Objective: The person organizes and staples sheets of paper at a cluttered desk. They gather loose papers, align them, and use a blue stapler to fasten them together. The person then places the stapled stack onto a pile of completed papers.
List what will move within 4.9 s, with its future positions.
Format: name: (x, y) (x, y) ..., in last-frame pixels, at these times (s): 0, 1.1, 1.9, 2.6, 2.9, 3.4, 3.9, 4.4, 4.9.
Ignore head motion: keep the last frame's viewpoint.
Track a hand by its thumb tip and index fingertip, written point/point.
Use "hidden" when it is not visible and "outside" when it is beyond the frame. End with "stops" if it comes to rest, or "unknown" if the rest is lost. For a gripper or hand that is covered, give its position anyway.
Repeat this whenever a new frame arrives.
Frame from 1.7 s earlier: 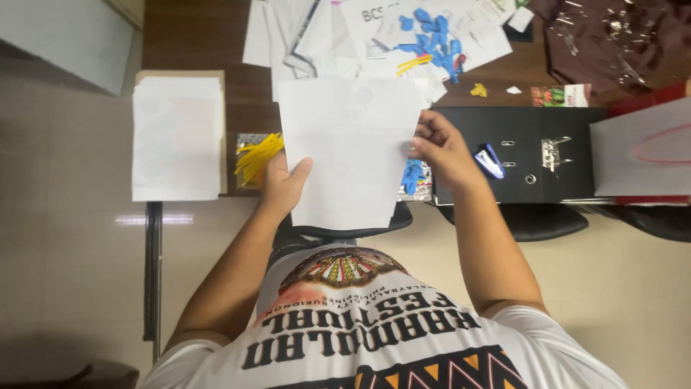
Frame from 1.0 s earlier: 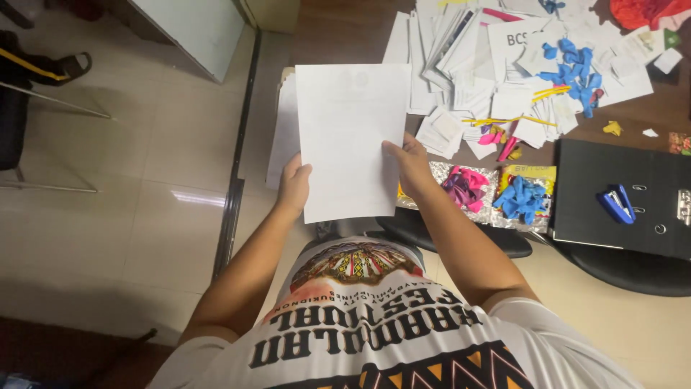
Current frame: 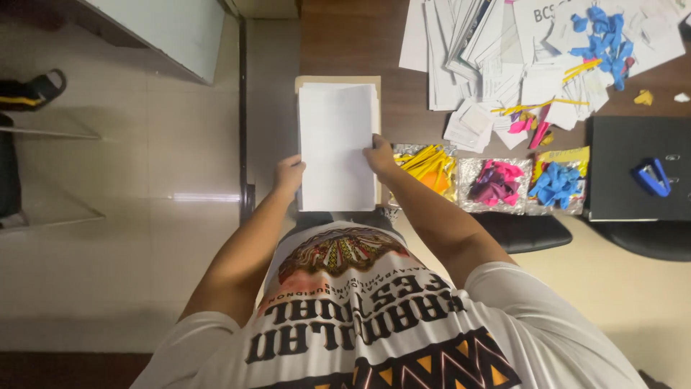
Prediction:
stapled set of white sheets: (337, 148) (330, 129) (328, 147) (326, 138) stops
white sheet printed BCS: (553, 24) (553, 24) (553, 24) (553, 24) (553, 24) (553, 24) (553, 24) (548, 3) outside
left hand: (304, 163)/(302, 155) (292, 131)/(289, 133) (288, 165)/(284, 165) (361, 197)/(368, 177) (421, 201)/(429, 184) (500, 189)/(508, 174) (508, 111)/(514, 99) (528, 50)/(533, 38) (525, 55)/(529, 46)
right hand: (364, 152)/(361, 140) (356, 115)/(369, 102) (360, 164)/(369, 151) (406, 209)/(402, 187) (466, 215)/(465, 199) (535, 196)/(533, 180) (541, 111)/(540, 97) (546, 11)/outside outside

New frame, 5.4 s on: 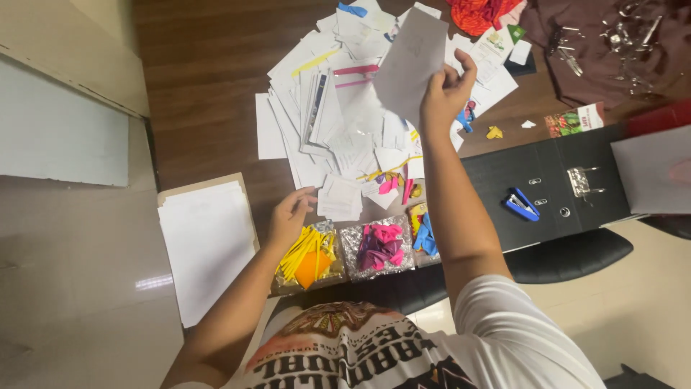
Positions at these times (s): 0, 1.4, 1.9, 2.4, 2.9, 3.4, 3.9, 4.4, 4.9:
white sheet printed BCS: (412, 65) (263, 197) (256, 192) (255, 180) (248, 187) (230, 188) (267, 205) (269, 213) (224, 208)
bundle of white envelopes with dark stripe: (324, 108) (324, 108) (324, 108) (324, 108) (311, 94) (322, 103) (303, 103) stops
left hand: (307, 200)/(312, 189) (225, 212)/(222, 203) (222, 199)/(220, 190) (225, 192)/(223, 184) (215, 198)/(213, 189) (200, 201)/(198, 194) (242, 208)/(243, 200) (238, 225)/(231, 211) (186, 227)/(181, 216)
right hand: (439, 72)/(459, 52) (332, 176)/(328, 153) (333, 150)/(354, 117) (332, 147)/(332, 113) (309, 146)/(303, 116) (330, 146)/(336, 123) (297, 211)/(303, 180) (299, 209)/(300, 201) (286, 174)/(286, 164)

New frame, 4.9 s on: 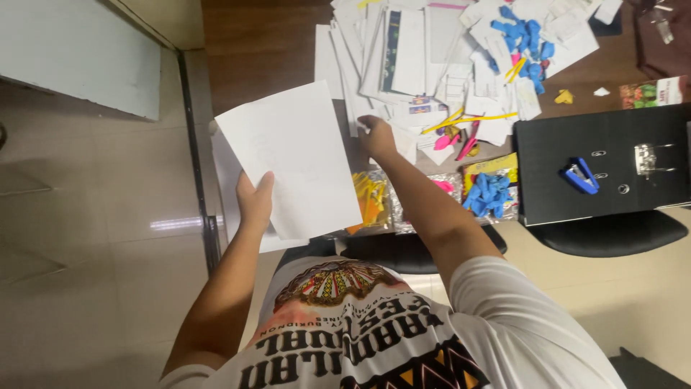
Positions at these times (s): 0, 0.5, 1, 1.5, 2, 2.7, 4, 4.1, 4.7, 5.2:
white sheet printed BCS: (294, 160) (286, 161) (283, 158) (283, 158) (286, 143) (291, 153) (292, 144) (289, 141) (271, 157) (278, 160)
white sheet with two blue stamps: hidden hidden hidden hidden hidden (357, 90) (351, 87) (351, 87) (352, 74) (360, 70)
left hand: (269, 175)/(262, 164) (261, 172)/(257, 162) (265, 173)/(259, 161) (271, 174)/(266, 163) (265, 171)/(260, 160) (269, 173)/(264, 164) (275, 167)/(270, 156) (275, 165)/(270, 154) (244, 180)/(247, 176) (246, 175)/(250, 170)
right hand: (360, 129)/(360, 119) (366, 126)/(365, 113) (359, 118)/(366, 107) (374, 93)/(380, 94) (365, 113)/(366, 103) (373, 107)/(373, 99) (397, 80)/(402, 73) (395, 87)/(401, 80) (348, 123)/(342, 99) (364, 114)/(367, 102)

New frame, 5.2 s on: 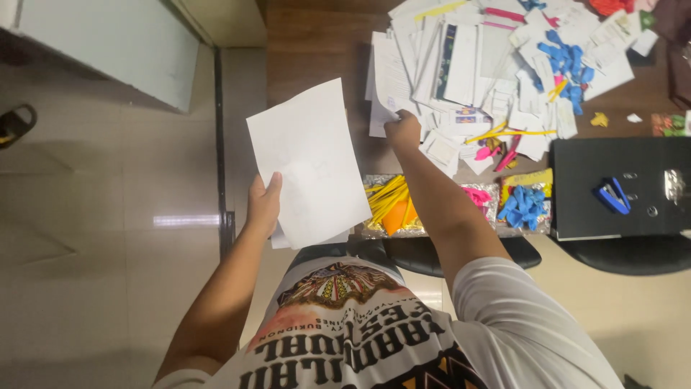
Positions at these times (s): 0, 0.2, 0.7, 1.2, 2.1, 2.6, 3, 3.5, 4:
white sheet printed BCS: (309, 162) (322, 164) (365, 142) hidden hidden hidden hidden hidden hidden
white sheet with two blue stamps: (393, 81) (407, 82) (440, 159) (456, 188) (378, 199) (310, 170) (290, 164) (290, 164) (299, 174)
white sheet with one blue stamp: hidden (392, 91) (392, 91) (392, 91) (392, 91) (392, 91) (370, 94) (373, 87) (397, 91)
left hand: (278, 174)/(281, 170) (291, 173)/(294, 167) (367, 169)/(367, 161) (419, 189)/(414, 177) (337, 194)/(343, 191) (284, 186)/(280, 176) (268, 183)/(264, 172) (269, 184)/(264, 174) (277, 192)/(274, 180)
right hand: (392, 124)/(395, 112) (405, 123)/(404, 115) (471, 210)/(475, 202) (476, 211)/(490, 193) (404, 203)/(407, 184) (373, 170)/(374, 163) (367, 145)/(365, 117) (375, 143)/(376, 106) (422, 118)/(425, 105)

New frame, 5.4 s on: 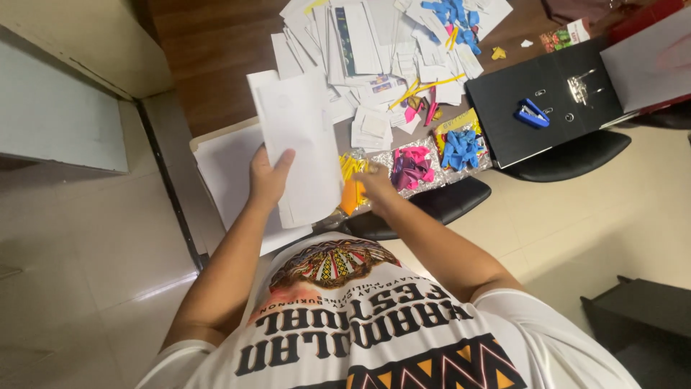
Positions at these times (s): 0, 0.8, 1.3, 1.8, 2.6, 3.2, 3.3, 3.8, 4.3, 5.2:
white sheet with one blue stamp: (302, 147) (336, 132) (342, 126) (326, 132) (321, 149) (355, 144) (369, 145) (466, 134) (482, 103) (489, 103)
blue stapler: (532, 113) (532, 113) (532, 113) (532, 113) (532, 113) (532, 113) (532, 113) (532, 113) (537, 112) (541, 68)
left hand: (290, 150)/(286, 141) (280, 138)/(298, 140) (294, 134)/(305, 139) (286, 150)/(297, 143) (273, 163)/(283, 173) (318, 153)/(315, 139) (329, 151)/(326, 137) (403, 146)/(402, 125) (417, 137)/(411, 121) (412, 143)/(408, 122)
right hand: (355, 174)/(370, 163) (372, 132)/(373, 116) (378, 128)/(378, 110) (362, 128)/(359, 121) (356, 145)/(355, 129) (388, 146)/(388, 133) (399, 150)/(402, 132) (468, 146)/(469, 130) (510, 128)/(538, 107) (529, 84)/(520, 66)

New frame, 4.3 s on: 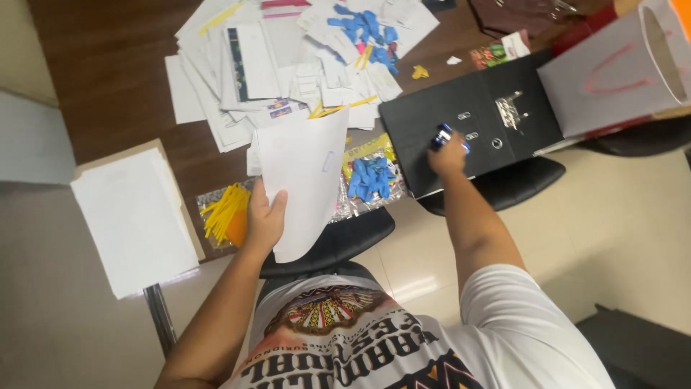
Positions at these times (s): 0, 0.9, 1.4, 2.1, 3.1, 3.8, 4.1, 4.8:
white sheet with one blue stamp: (302, 178) (291, 185) (261, 220) (233, 240) (225, 250) (349, 220) (382, 197) (310, 176)
blue stapler: (448, 138) (383, 126) (276, 196) (238, 228) (248, 238) (438, 154) (460, 158) (456, 155)
left hand: (284, 191)/(278, 174) (263, 207)/(259, 184) (232, 229)/(233, 206) (207, 248)/(210, 226) (245, 254)/(234, 226) (322, 208)/(314, 202) (351, 196)/(342, 187) (274, 182)/(274, 178)
right hand: (427, 153)/(454, 130) (387, 137)/(382, 114) (272, 227)/(274, 169) (237, 256)/(242, 205) (248, 266)/(251, 223) (420, 158)/(428, 155) (455, 167)/(466, 157) (348, 204)/(339, 179)

